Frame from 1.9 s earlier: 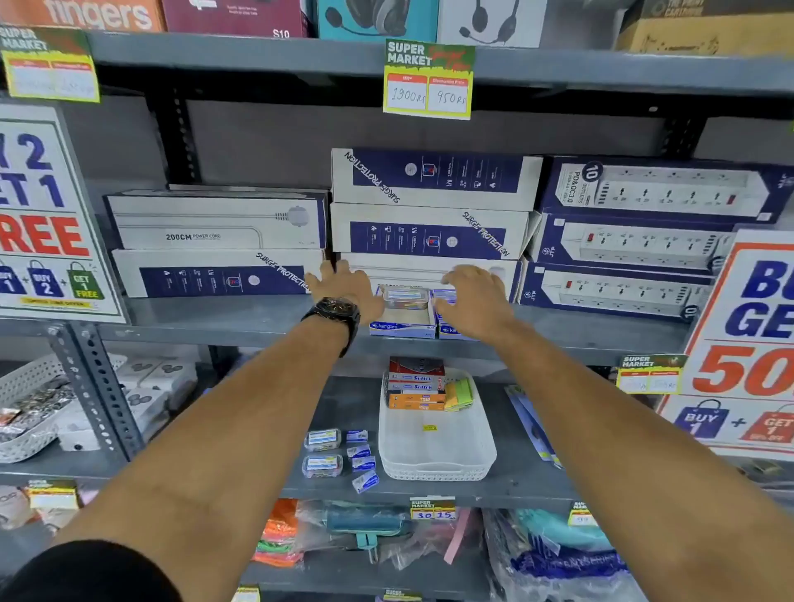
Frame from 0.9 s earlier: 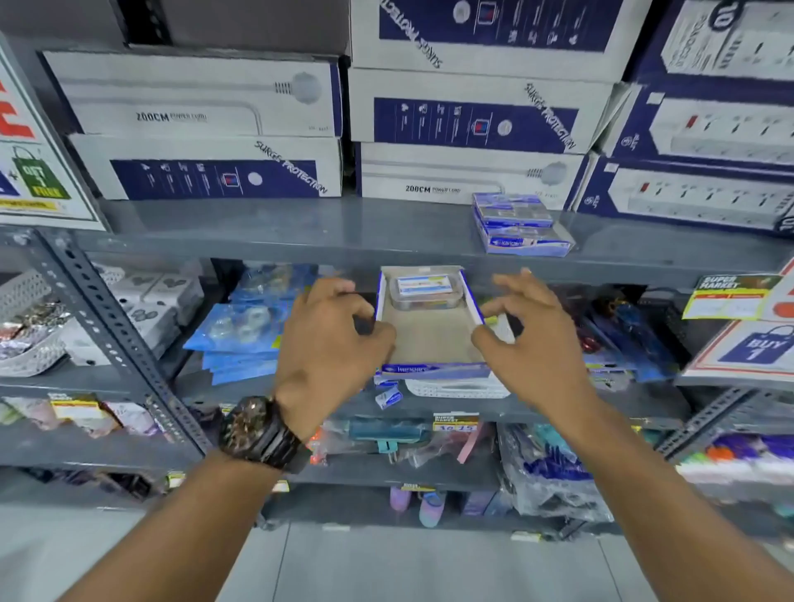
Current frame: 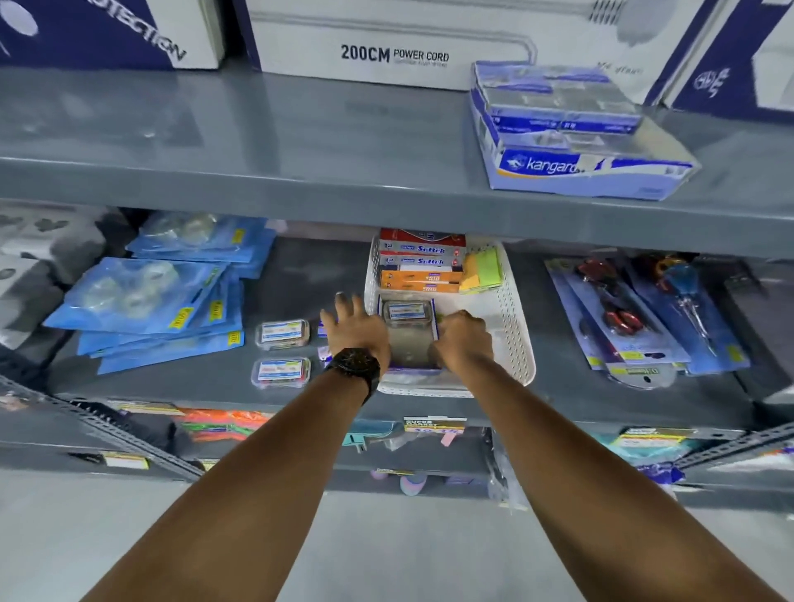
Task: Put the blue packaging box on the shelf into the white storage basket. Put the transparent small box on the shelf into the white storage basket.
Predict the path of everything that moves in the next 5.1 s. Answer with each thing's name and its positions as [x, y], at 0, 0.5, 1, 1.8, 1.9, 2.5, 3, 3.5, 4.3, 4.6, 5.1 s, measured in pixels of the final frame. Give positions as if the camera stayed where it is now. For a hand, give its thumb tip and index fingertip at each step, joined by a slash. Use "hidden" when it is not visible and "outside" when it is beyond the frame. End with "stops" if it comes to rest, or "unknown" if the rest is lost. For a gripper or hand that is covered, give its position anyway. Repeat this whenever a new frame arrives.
blue carton full of staple packs: [571, 134] [571, 134] [562, 121] [692, 287] [719, 379] [489, 338] [473, 338] [441, 331] stops
small blue staple pack: [342, 396] [342, 396] [342, 396] [342, 396] [342, 396] [342, 396] [342, 396] [342, 396] [399, 355] [422, 338] [458, 350]
left hand: [370, 341]/[370, 332] [486, 359]/[477, 294] [499, 86]/[445, 89] [533, 290]/[530, 322] [557, 375]/[551, 401] [452, 346]/[444, 344] [437, 340]/[430, 327] [336, 369]/[314, 331] [287, 425]/[279, 392] [303, 413]/[290, 371] [302, 407]/[292, 368]
right hand: [438, 343]/[441, 337] [508, 332]/[506, 296] [685, 100]/[694, 77] outside outside [532, 354]/[522, 357] [509, 344]/[504, 336] [387, 369]/[383, 338] [340, 395]/[333, 371] [423, 354]/[425, 327] [461, 361]/[458, 341]

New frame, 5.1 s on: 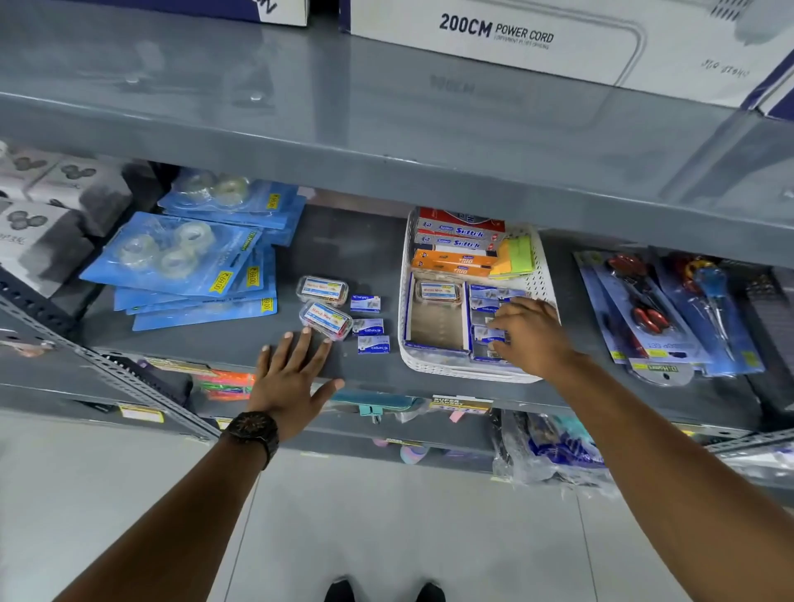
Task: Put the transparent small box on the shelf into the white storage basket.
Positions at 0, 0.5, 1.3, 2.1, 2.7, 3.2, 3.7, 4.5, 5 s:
small blue staple pack: [373, 344] [373, 344] [439, 314] hidden hidden hidden hidden hidden hidden
small blue staple pack: [368, 326] [368, 326] [368, 326] [368, 326] [362, 328] [433, 288] [489, 341] hidden hidden
small blue staple pack: [365, 303] [365, 303] [365, 303] [365, 303] [365, 303] [365, 303] [365, 303] [359, 302] [383, 271]
right hand: [492, 346]/[489, 326] [391, 338]/[391, 321] [443, 330]/[452, 314] [415, 318]/[413, 302] [379, 336]/[369, 321] [431, 300]/[435, 283] [496, 358]/[491, 337] [364, 314]/[365, 293] [382, 281]/[389, 265]

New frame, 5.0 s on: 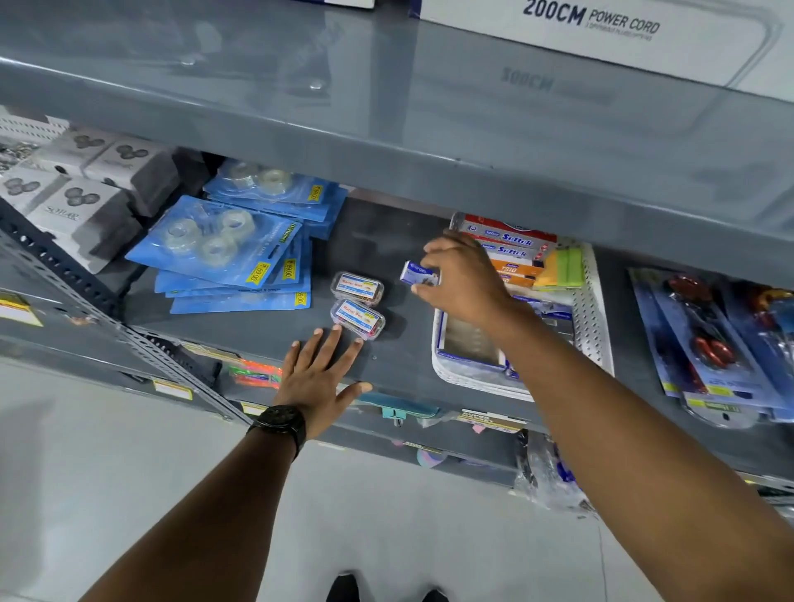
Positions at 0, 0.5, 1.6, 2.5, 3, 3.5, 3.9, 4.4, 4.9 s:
small transparent plastic case: [357, 319] [357, 319] [357, 319] [467, 289] [458, 320] [461, 319] stops
small transparent plastic case: [357, 288] [357, 288] [357, 288] [357, 288] [357, 288] [351, 283] [376, 261] [469, 334] [472, 341]
small blue staple pack: [419, 274] [568, 360] hidden hidden hidden hidden hidden hidden hidden
left hand: [364, 381]/[354, 340] [362, 380]/[352, 342] [362, 381]/[351, 342] [363, 380]/[354, 338] [362, 380]/[353, 339] [361, 379]/[353, 338] [363, 381]/[355, 340] [362, 380]/[354, 341] [378, 366]/[369, 332]
right hand: [419, 285]/[427, 269] [565, 374]/[560, 349] [414, 309]/[408, 284] [466, 312]/[469, 277] [462, 322]/[459, 282] [354, 302]/[363, 280] [378, 285]/[385, 251] [473, 358]/[473, 315] [479, 360]/[481, 310]

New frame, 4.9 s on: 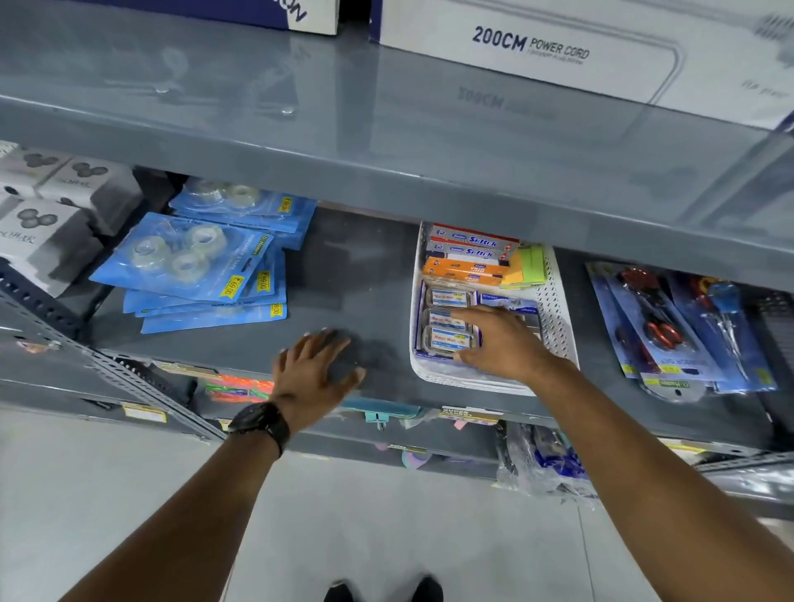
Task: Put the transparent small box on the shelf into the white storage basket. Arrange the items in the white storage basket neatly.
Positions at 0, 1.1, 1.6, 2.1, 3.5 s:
open blue cardboard tray with a clear case: [447, 324] [467, 322] [459, 320] [454, 309] [461, 317]
blue carton full of staple packs: [516, 318] [516, 318] [516, 318] [510, 331] [500, 325]
small transparent plastic case: [447, 320] [452, 320] [449, 322] hidden [463, 319]
left hand: [360, 371]/[349, 338] [452, 314]/[462, 297] [447, 330]/[454, 299] [496, 365]/[502, 329] [468, 342]/[481, 325]
right hand: [456, 358]/[455, 310] [453, 326]/[459, 320] [452, 343]/[454, 323] [539, 361]/[523, 347] [506, 366]/[492, 319]

